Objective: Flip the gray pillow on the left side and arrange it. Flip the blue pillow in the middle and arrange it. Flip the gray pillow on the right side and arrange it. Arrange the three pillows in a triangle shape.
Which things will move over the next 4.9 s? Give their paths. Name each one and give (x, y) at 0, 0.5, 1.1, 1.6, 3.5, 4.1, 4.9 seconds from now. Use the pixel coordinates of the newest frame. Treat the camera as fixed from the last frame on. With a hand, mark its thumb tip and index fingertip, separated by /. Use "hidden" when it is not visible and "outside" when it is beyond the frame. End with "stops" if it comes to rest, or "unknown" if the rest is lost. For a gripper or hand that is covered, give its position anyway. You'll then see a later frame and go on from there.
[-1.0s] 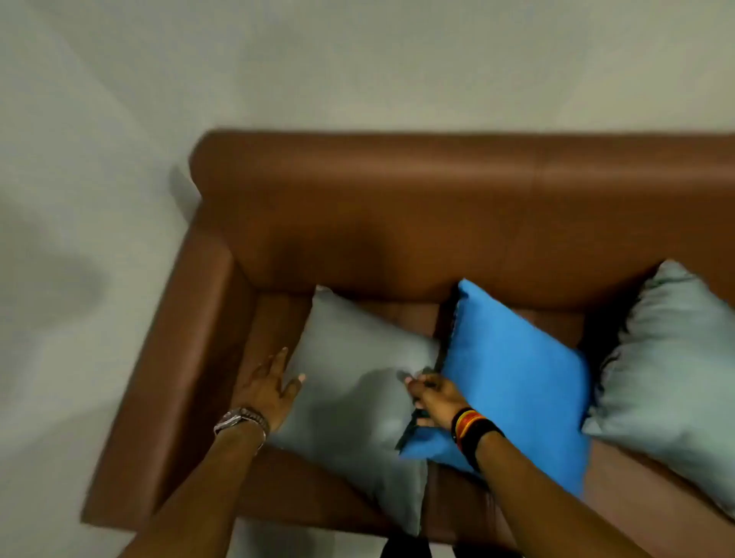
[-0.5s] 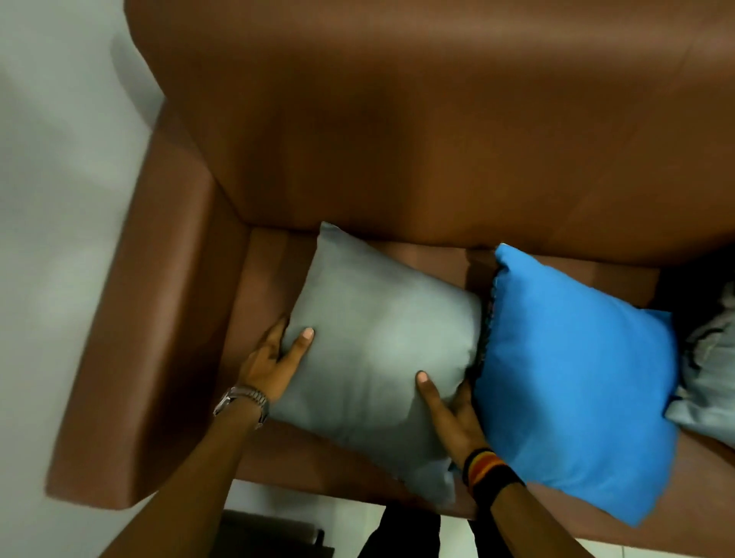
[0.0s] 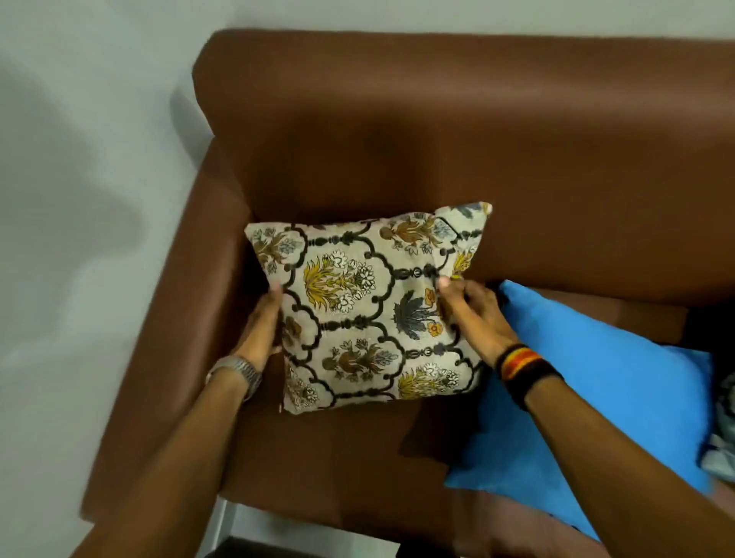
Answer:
floral pillow with gray back: (370, 311) (354, 265) (407, 271) stops
blue pillow with fan pattern: (591, 403) (591, 403) (599, 414) (672, 364) outside stops
floral pillow with gray back: (724, 431) (724, 431) (724, 431) (724, 431) outside outside outside
left hand: (273, 274)/(284, 285) (291, 254)/(248, 253) (554, 395)/(498, 370) (521, 331)/(514, 348) outside outside (699, 380)/(618, 390)
right hand: (438, 275)/(437, 290) (390, 278)/(433, 254) (668, 425)/(686, 423) outside outside outside outside

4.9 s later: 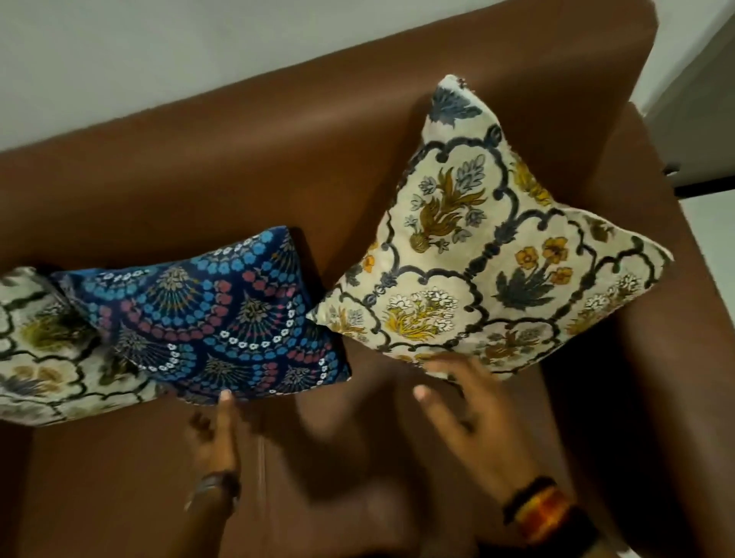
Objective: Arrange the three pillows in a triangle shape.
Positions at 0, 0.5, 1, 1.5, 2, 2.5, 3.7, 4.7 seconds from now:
floral pillow with gray back: (57, 351) (57, 351) (57, 351) (57, 351) (7, 350) outside (71, 343) (71, 343)
blue pillow with fan pattern: (212, 320) (189, 321) (188, 295) (193, 299) (208, 294) (208, 294) (189, 294) (188, 297)
left hand: (229, 388)/(216, 405) (167, 351)/(173, 352) (150, 357)/(215, 349) (121, 380)/(177, 379) outside outside/(14, 394) (110, 374)/(170, 362) (369, 347)/(371, 337)
right hand: (418, 388)/(423, 364) (242, 313)/(297, 308) (195, 303)/(244, 267) (215, 342)/(266, 294) (41, 369)/(113, 345) outside (178, 313)/(266, 269) (447, 235)/(536, 193)

